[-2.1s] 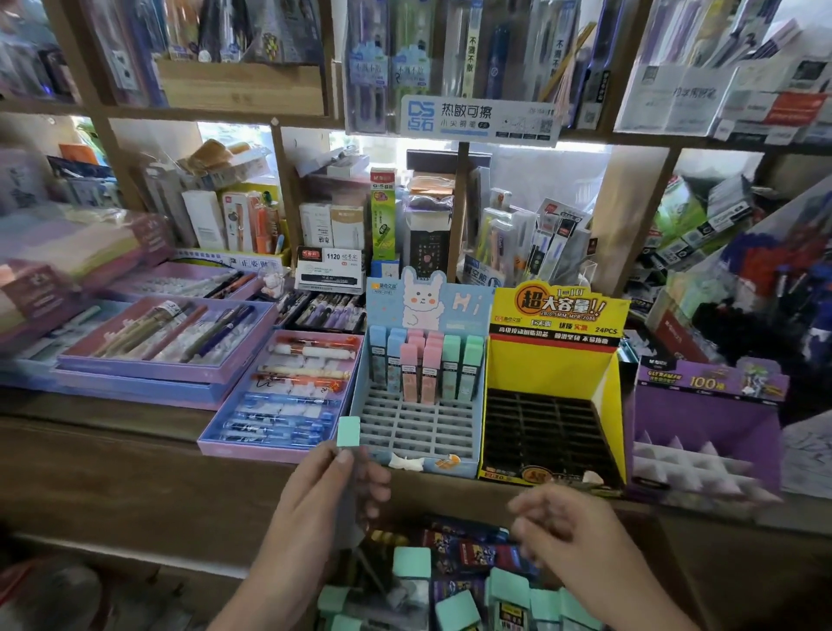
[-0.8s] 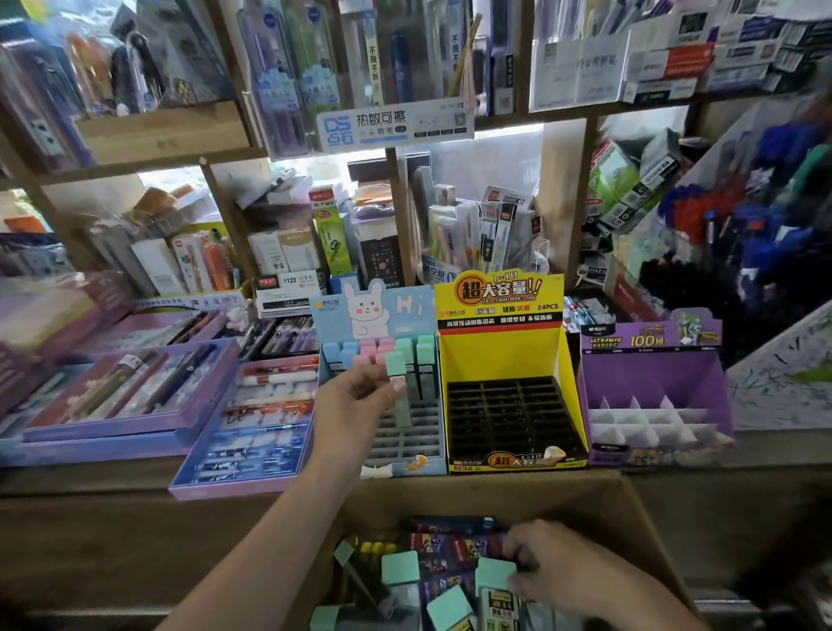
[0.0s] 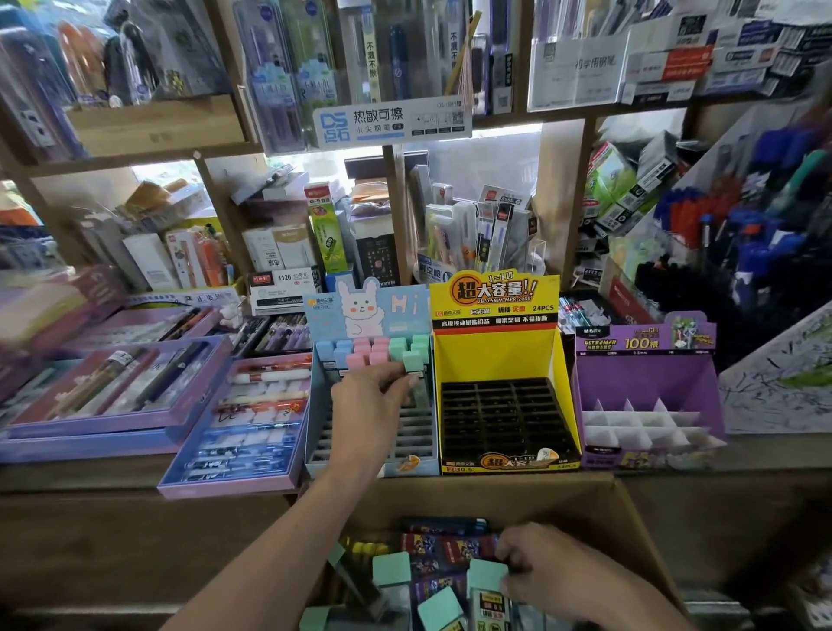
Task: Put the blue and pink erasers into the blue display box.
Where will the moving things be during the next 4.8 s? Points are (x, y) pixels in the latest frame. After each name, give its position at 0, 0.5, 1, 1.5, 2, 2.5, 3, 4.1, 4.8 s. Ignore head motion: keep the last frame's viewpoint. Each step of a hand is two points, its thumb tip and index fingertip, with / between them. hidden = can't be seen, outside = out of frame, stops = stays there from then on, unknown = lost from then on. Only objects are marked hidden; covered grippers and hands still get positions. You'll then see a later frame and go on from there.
pink-capped slim case: hidden hidden hidden outside outside outside outside (441, 608) (441, 587)
pink-capped slim case: hidden hidden hidden outside outside outside outside outside (411, 614)
green-capped slim case: hidden hidden hidden hidden hidden hidden hidden (414, 586) (402, 540)
green-capped slim case: hidden hidden hidden hidden hidden hidden hidden (396, 604) (385, 562)
left hand: (411, 374)/(420, 377) (412, 378)/(413, 375) (387, 483)/(391, 474) outside/(389, 619) outside outside outside (405, 627)/(390, 543) (416, 547)/(440, 546)
right hand: (492, 580)/(488, 565) (496, 580)/(491, 567) (478, 569)/(472, 539) outside/(452, 577) outside outside outside outside (418, 576)/(398, 552)

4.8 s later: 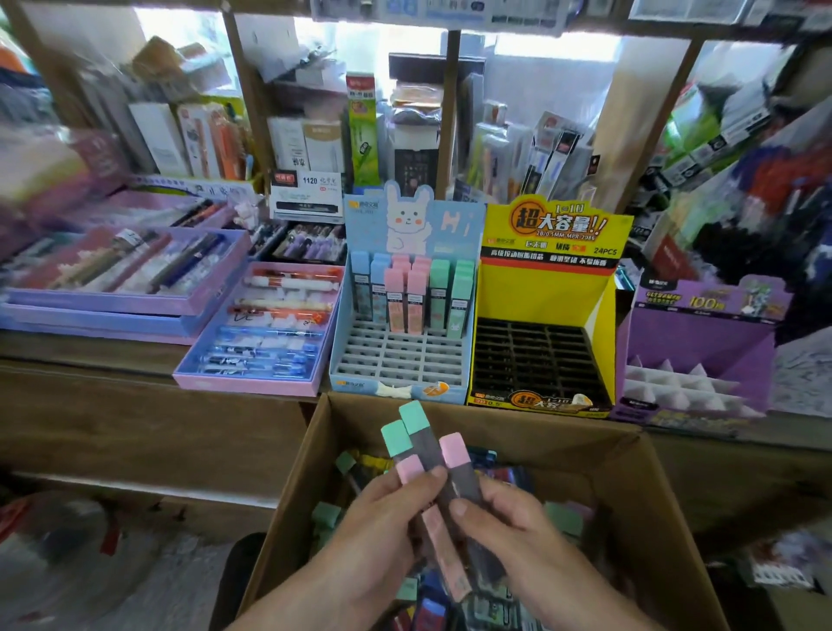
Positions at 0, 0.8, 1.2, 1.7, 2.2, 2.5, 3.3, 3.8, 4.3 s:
pink-capped slim case: (471, 505) (487, 430) (433, 356) (409, 302) (394, 306) stops
pink-capped slim case: (433, 524) (334, 466) (327, 464) (324, 464) (326, 464) (328, 464) (326, 461) stops
green-capped slim case: (430, 458) (358, 413) (343, 407) (338, 409) (342, 410) (344, 408) (373, 375) (379, 380) (433, 312)
green-capped slim case: (411, 475) (329, 421) (318, 420) (314, 419) (318, 419) (319, 418) (321, 416) (312, 417) (313, 420)
left hand: (446, 466)/(467, 468) (360, 413)/(373, 410) (352, 408)/(368, 405) (350, 404)/(365, 405) (350, 402)/(363, 405) (349, 403)/(364, 403) (351, 401)/(371, 401) (377, 436)/(360, 418) (356, 407)/(363, 406)
right hand: (446, 492)/(424, 468) (475, 410)/(455, 414) (436, 350)/(438, 344) (420, 298)/(408, 291) (403, 307)/(397, 308) (403, 308)/(401, 311) (396, 350)/(390, 354) (405, 356)/(393, 346) (454, 292)/(456, 279)

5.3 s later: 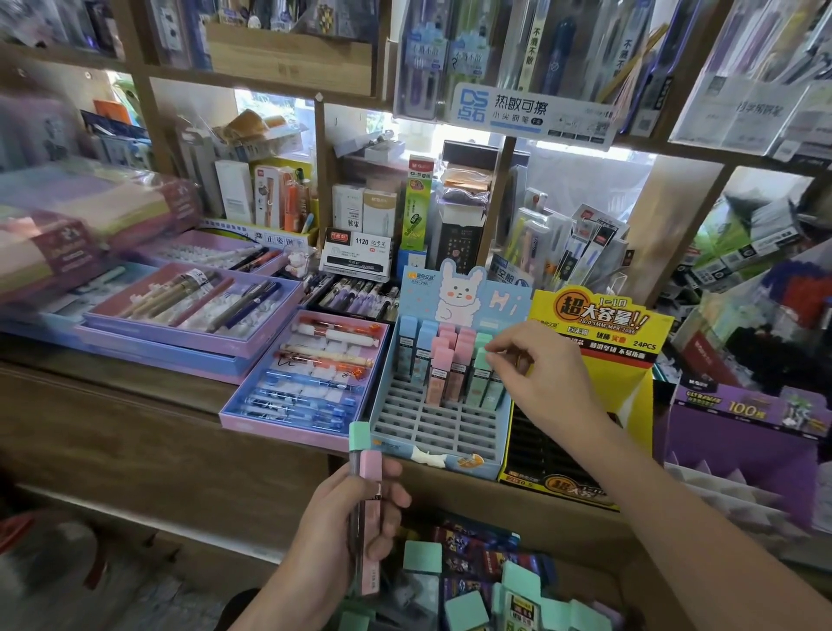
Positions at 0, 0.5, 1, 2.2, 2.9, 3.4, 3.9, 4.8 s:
pink-capped slim case: (369, 520) (376, 516) (389, 508) (470, 376) (459, 374) stops
green-capped slim case: (358, 485) (359, 481) (370, 480) (374, 488) (373, 489) (374, 489) (413, 456) (493, 386)
left hand: (386, 488)/(404, 474) (393, 485)/(413, 463) (397, 464)/(420, 472) (389, 469)/(409, 482) (384, 467)/(408, 481) (379, 460)/(411, 474) (419, 453)/(425, 443) (485, 384)/(493, 374)
right hand: (490, 356)/(487, 352) (490, 359)/(488, 353) (404, 452)/(402, 452) (482, 358)/(482, 350) (468, 365)/(462, 354) (517, 484)/(505, 461) outside/(517, 588) (533, 617)/(529, 590)

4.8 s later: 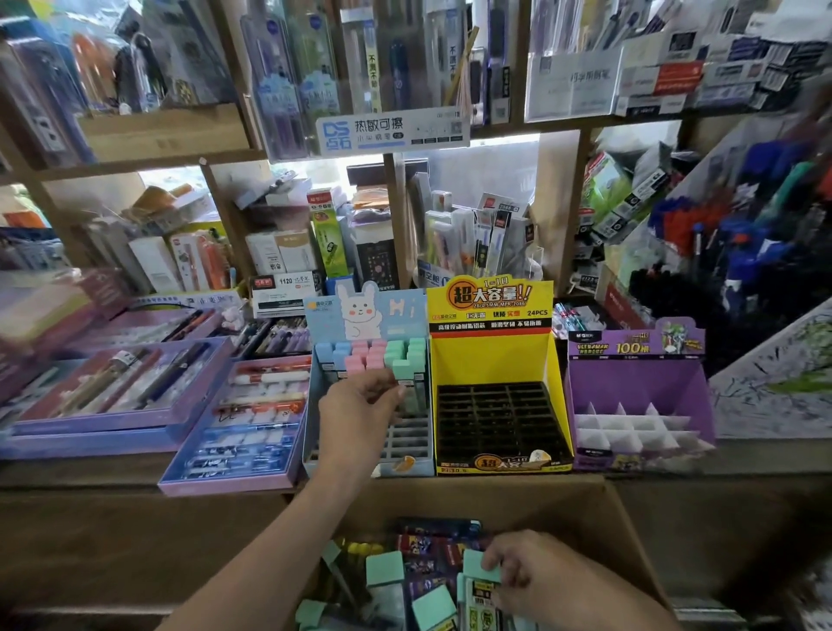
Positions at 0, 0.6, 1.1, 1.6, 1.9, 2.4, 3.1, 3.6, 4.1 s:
green-capped slim case: hidden hidden hidden hidden hidden hidden outside outside (386, 626)
left hand: (399, 388)/(404, 377) (407, 391)/(410, 385) (391, 449)/(397, 436) (370, 606)/(368, 561) (367, 625)/(359, 554) outside/(371, 621) outside/(367, 562) outside/(374, 589) outside/(380, 580)
right hand: (484, 595)/(479, 570) (481, 598)/(476, 565) (481, 586)/(473, 558) (436, 621)/(423, 581) (414, 587)/(404, 544) outside/(390, 627) outside/(388, 630) outside/(393, 623) outside/(384, 597)

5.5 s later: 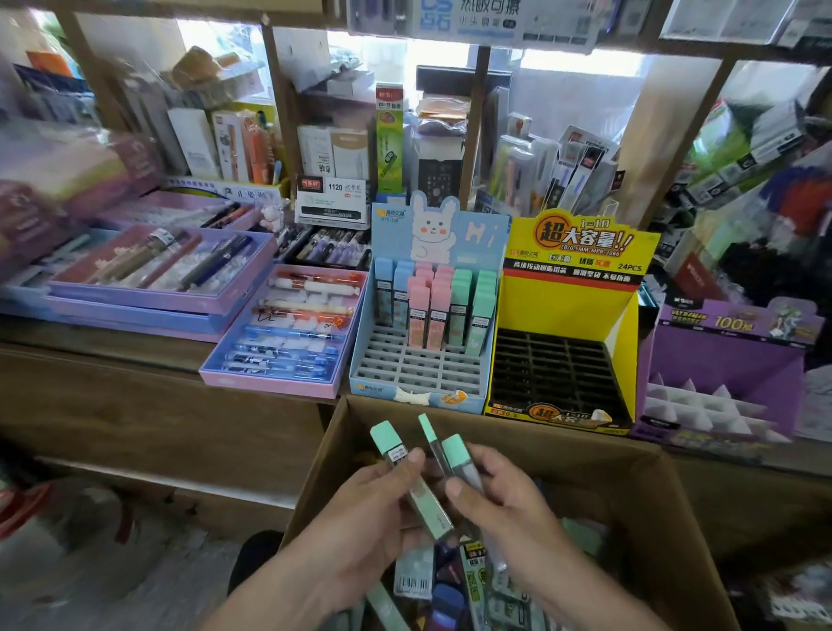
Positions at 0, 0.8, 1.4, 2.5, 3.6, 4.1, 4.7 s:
green-capped slim case: (473, 492) (482, 476) (480, 421) (473, 327) (463, 320) stops
green-capped slim case: (441, 462) (406, 459) (382, 451) stops
green-capped slim case: (411, 479) (377, 457) (359, 444) stops
left hand: (425, 451)/(455, 466) (400, 443)/(419, 439) (381, 434)/(394, 440) stops
right hand: (440, 476)/(435, 446) (470, 436)/(446, 448) (493, 408)/(478, 408) (495, 310)/(490, 293) (474, 298)/(471, 290) (471, 295)/(465, 288) (461, 301)/(453, 284)

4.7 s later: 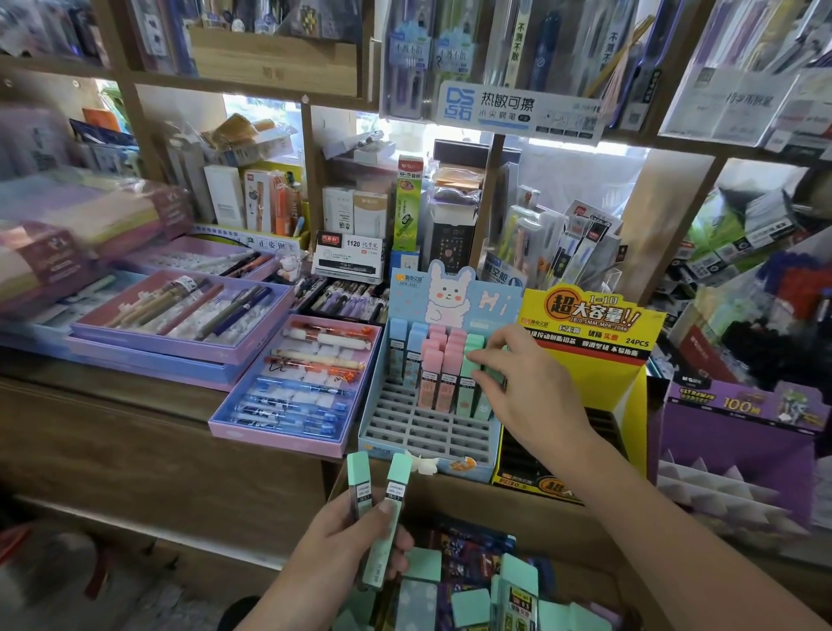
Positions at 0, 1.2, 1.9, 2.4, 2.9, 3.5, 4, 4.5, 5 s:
green-capped slim case: (387, 519) (460, 462) (497, 397) stops
green-capped slim case: (363, 509) (365, 519) (363, 517) (364, 518) (365, 518) (362, 507) (411, 444) (456, 385) (469, 389)
left hand: (392, 506)/(398, 508) (389, 496)/(408, 512) (387, 494)/(397, 510) (386, 498)/(398, 513) (392, 497)/(402, 513) (366, 470)/(389, 489) (415, 424)/(440, 414) (452, 380)/(467, 376) (464, 381)/(480, 377)
right hand: (474, 367)/(467, 350) (484, 435)/(491, 422) (514, 384)/(518, 373) (510, 388)/(510, 372) (508, 383)/(490, 363) (538, 526)/(528, 508) (539, 617)/(544, 601) (542, 612)/(543, 596) (543, 608)/(546, 593)

